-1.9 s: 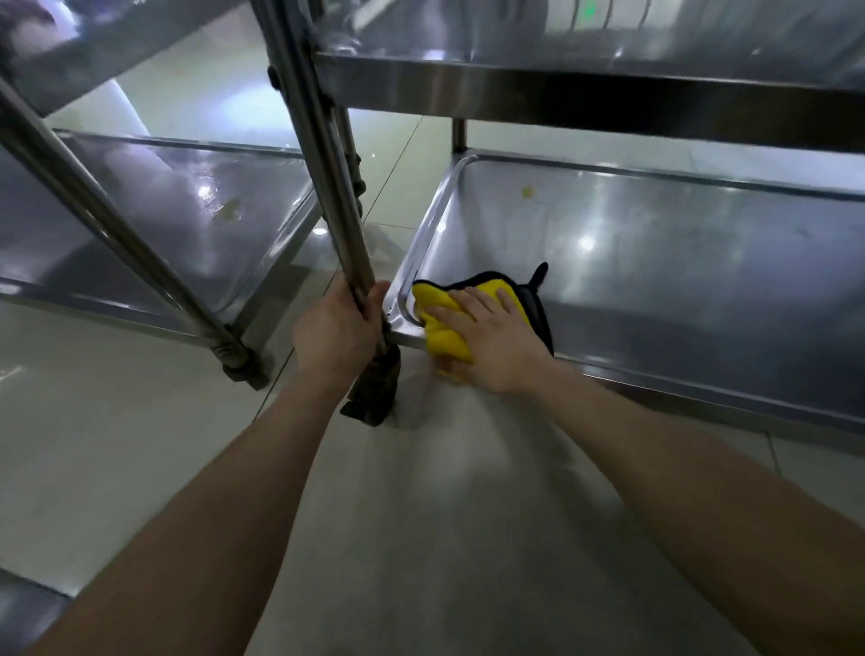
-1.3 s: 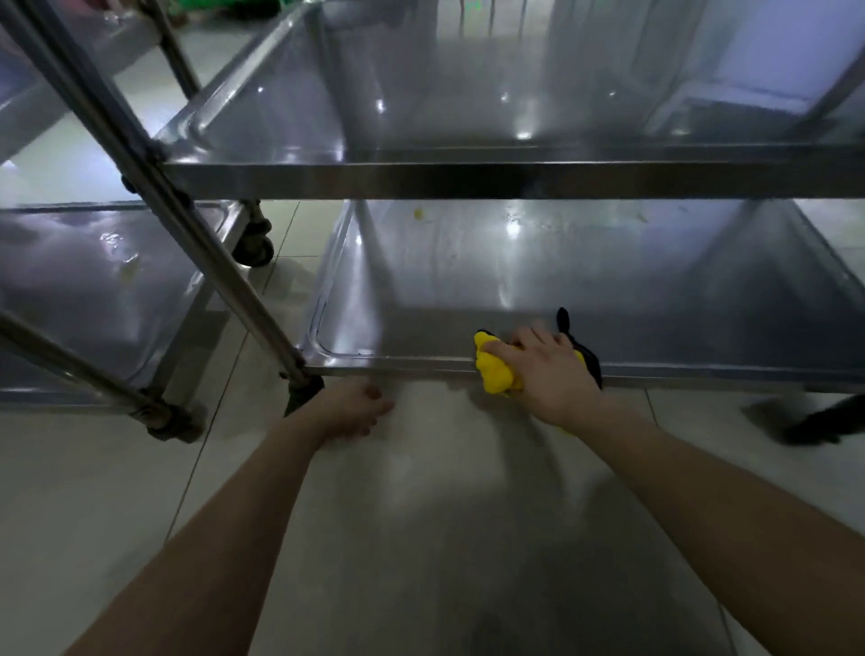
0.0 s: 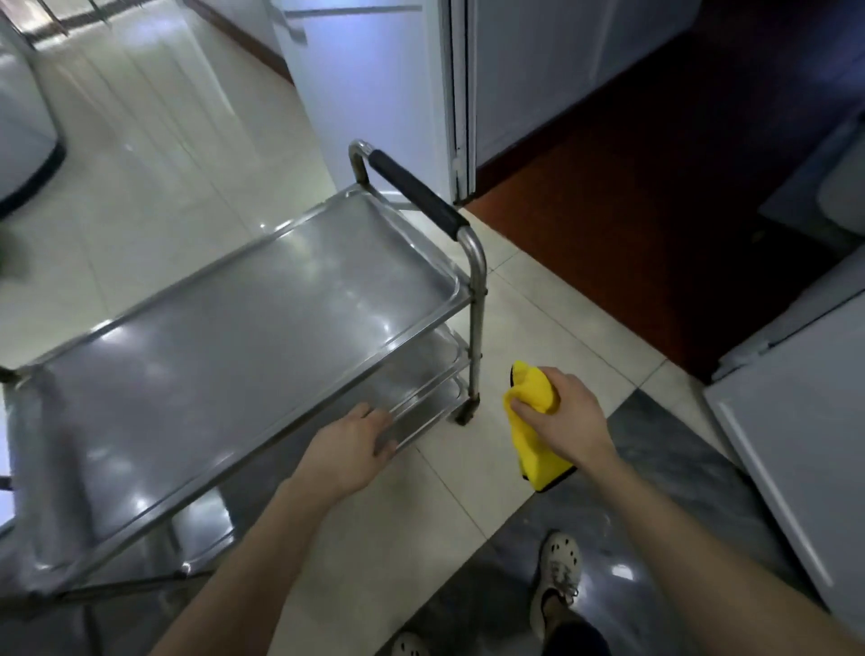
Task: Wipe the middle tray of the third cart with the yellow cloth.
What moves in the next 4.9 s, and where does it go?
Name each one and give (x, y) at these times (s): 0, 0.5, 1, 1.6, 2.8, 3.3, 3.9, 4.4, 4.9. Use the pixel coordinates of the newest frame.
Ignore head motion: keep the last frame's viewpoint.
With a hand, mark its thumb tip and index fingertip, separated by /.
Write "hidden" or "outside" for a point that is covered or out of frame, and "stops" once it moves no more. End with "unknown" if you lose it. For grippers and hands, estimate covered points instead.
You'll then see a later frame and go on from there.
yellow cloth with black trim: (538, 426) (654, 256) (623, 118) (449, 52) (153, 131) (183, 209) (246, 232) (327, 287) (361, 343)
left hand: (394, 440)/(389, 422) (561, 261)/(551, 243) (539, 136)/(528, 129) (403, 99)/(387, 99) (170, 151)/(150, 164) (179, 197)/(191, 206) (276, 222)/(285, 220) (343, 280)/(341, 282) (372, 322)/(379, 324)
right hand: (512, 400)/(531, 373) (630, 237)/(637, 215) (604, 109)/(607, 92) (434, 47)/(427, 47) (148, 134)/(92, 135) (170, 216)/(165, 226) (224, 249)/(217, 267) (310, 301)/(311, 307) (354, 347)/(353, 362)

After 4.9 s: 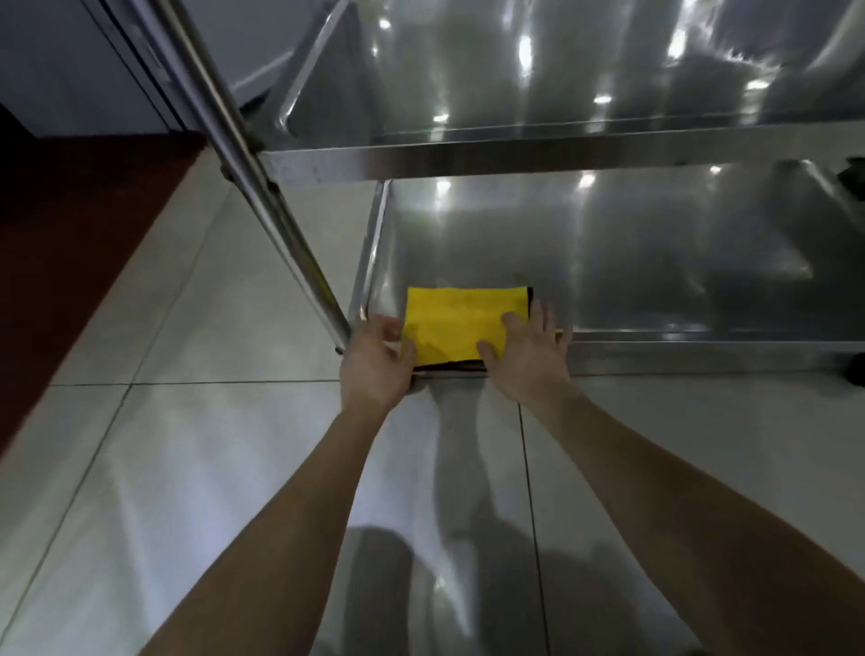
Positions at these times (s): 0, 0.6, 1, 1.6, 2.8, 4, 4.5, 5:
yellow cloth with black trim: (466, 326) (465, 328) (435, 253) (414, 295) (530, 248) (535, 305) (640, 272) (566, 244)
left hand: (409, 342)/(400, 331) (323, 248)/(330, 284) (322, 254)/(324, 292) (325, 251)/(332, 283) (465, 332)/(415, 278) (491, 345)/(469, 300) (501, 351)/(491, 281) (533, 341)/(503, 282)
right hand: (486, 345)/(507, 323) (422, 339)/(439, 302) (392, 256)/(413, 226) (373, 304)/(384, 271) (483, 252)/(493, 220) (496, 324)/(480, 286) (598, 264)/(602, 232) (518, 245)/(531, 211)

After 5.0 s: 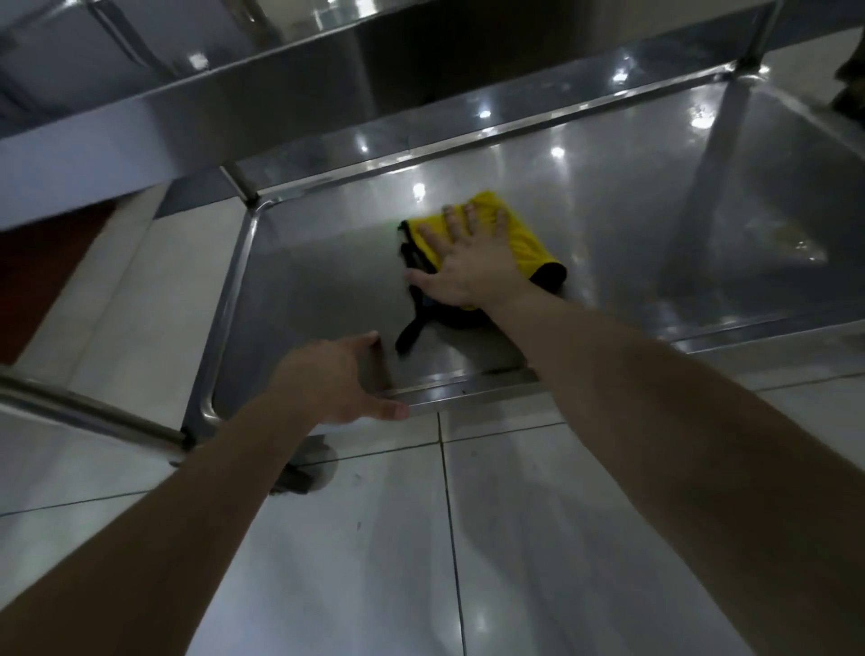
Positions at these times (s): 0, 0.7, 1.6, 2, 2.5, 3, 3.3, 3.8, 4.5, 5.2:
yellow cloth with black trim: (477, 257) (678, 247) (724, 288) (845, 277) (644, 286) (783, 183) (655, 231) outside (689, 292) (541, 324)
left hand: (421, 413)/(387, 327) (473, 412)/(416, 327) (532, 426)/(464, 330) (647, 397)/(569, 265) (648, 403)/(585, 300) (657, 398)/(587, 275) (665, 398)/(597, 277) (668, 397)/(591, 274) (437, 351)/(385, 304) (434, 325)/(387, 292)
right hand: (408, 271)/(427, 222) (598, 244)/(622, 192) (660, 283)/(658, 231) (765, 259)/(788, 210) (590, 292)/(571, 250) (726, 167)/(738, 138) (597, 236)/(585, 197) (803, 252)/(807, 203) (630, 285)/(623, 238) (493, 343)/(462, 304)

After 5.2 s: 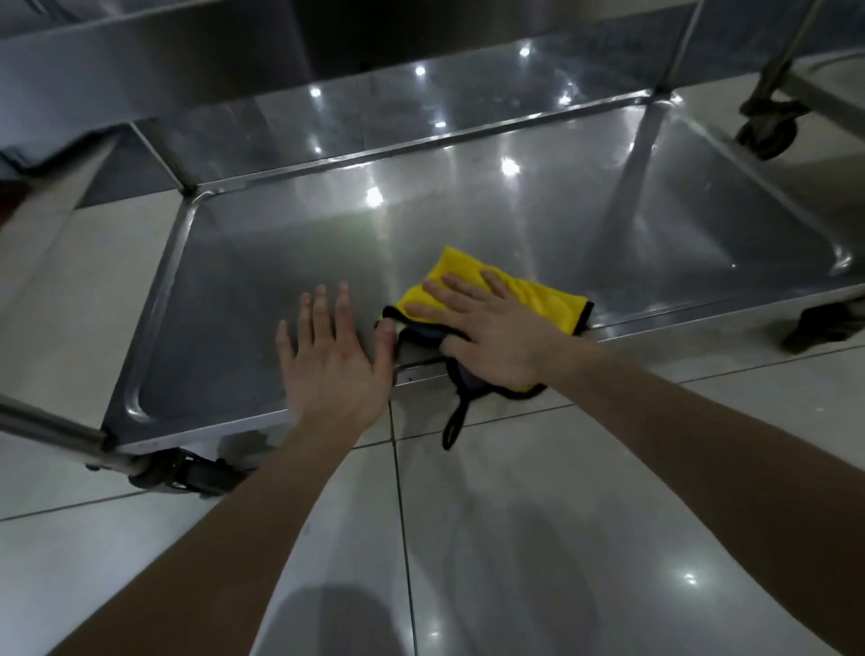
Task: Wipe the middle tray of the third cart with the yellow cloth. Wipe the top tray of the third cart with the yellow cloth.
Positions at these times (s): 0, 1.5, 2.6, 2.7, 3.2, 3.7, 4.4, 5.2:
yellow cloth with black trim: (487, 319) (355, 341) (223, 286) (209, 295) (270, 401) (436, 484) hidden hidden
left hand: (383, 319)/(337, 287) (223, 325)/(217, 313) outside outside (10, 408)/outside (304, 387)/(365, 480) unknown
right hand: (442, 338)/(411, 299) (306, 372)/(269, 342) (159, 290)/(155, 265) (145, 310)/(138, 282) (219, 430)/(191, 401) (436, 426)/(381, 376) unknown

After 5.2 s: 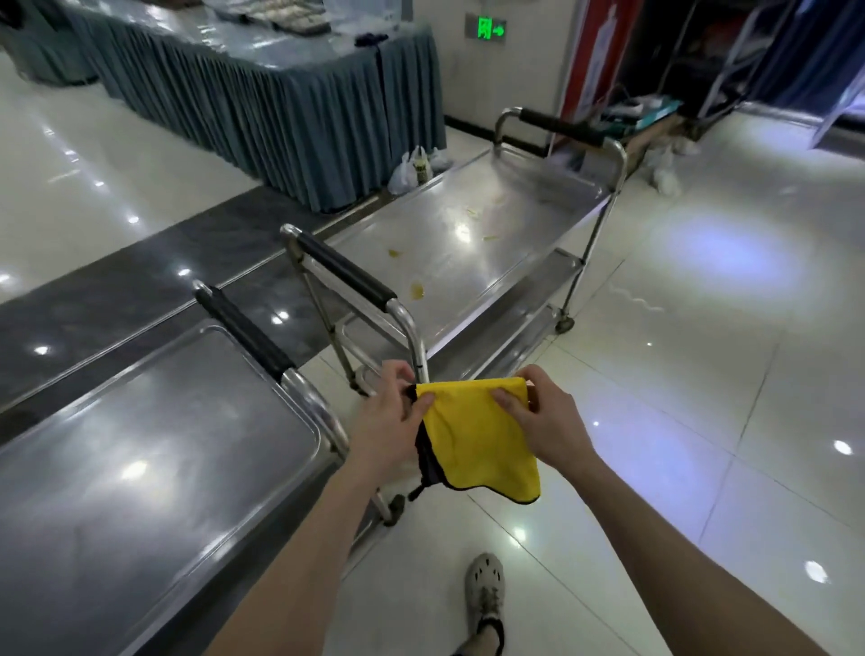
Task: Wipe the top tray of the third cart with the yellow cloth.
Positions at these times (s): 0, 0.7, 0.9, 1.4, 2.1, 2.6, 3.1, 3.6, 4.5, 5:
yellow cloth with black trim: (477, 437) (458, 293) (438, 299) (432, 315) (446, 299) (416, 235) (389, 300) (346, 252) (440, 293) (367, 252)
left hand: (431, 391)/(410, 377) (418, 281)/(422, 280) (412, 285)/(408, 285) (358, 266)/(333, 255) (353, 286)/(335, 261) (347, 283)/(329, 256) (348, 278)/(329, 258) stops
right hand: (495, 387)/(510, 386) (472, 267)/(465, 260) (447, 280)/(439, 276) (418, 319)/(410, 311) (431, 304)/(423, 288) (400, 238)/(397, 228) (382, 320)/(358, 309) (333, 262)/(319, 253) (435, 310)/(415, 295) (350, 263)/(343, 251)

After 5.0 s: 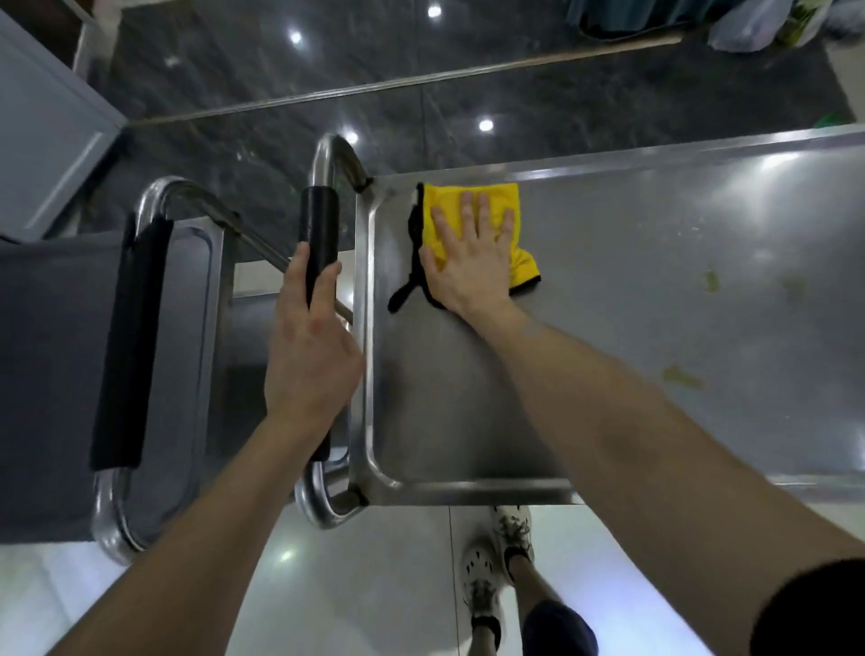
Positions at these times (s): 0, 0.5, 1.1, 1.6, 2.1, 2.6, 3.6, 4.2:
yellow cloth with black trim: (473, 243) (419, 305) (426, 424) (647, 421) (642, 417) (773, 226) (674, 258) (622, 381)
left hand: (339, 324)/(334, 267) (334, 324)/(330, 266) (334, 328)/(333, 263) (360, 304)/(343, 261) (567, 376)/(568, 266) (572, 376)/(571, 254) (564, 387)/(566, 263) (555, 360)/(564, 267)
right hand: (428, 252)/(442, 215) (410, 339)/(382, 301) (392, 459)/(383, 411) (599, 413)/(625, 366) (592, 424)/(611, 371) (722, 211)/(754, 177) (636, 274)/(634, 229) (573, 389)/(584, 338)

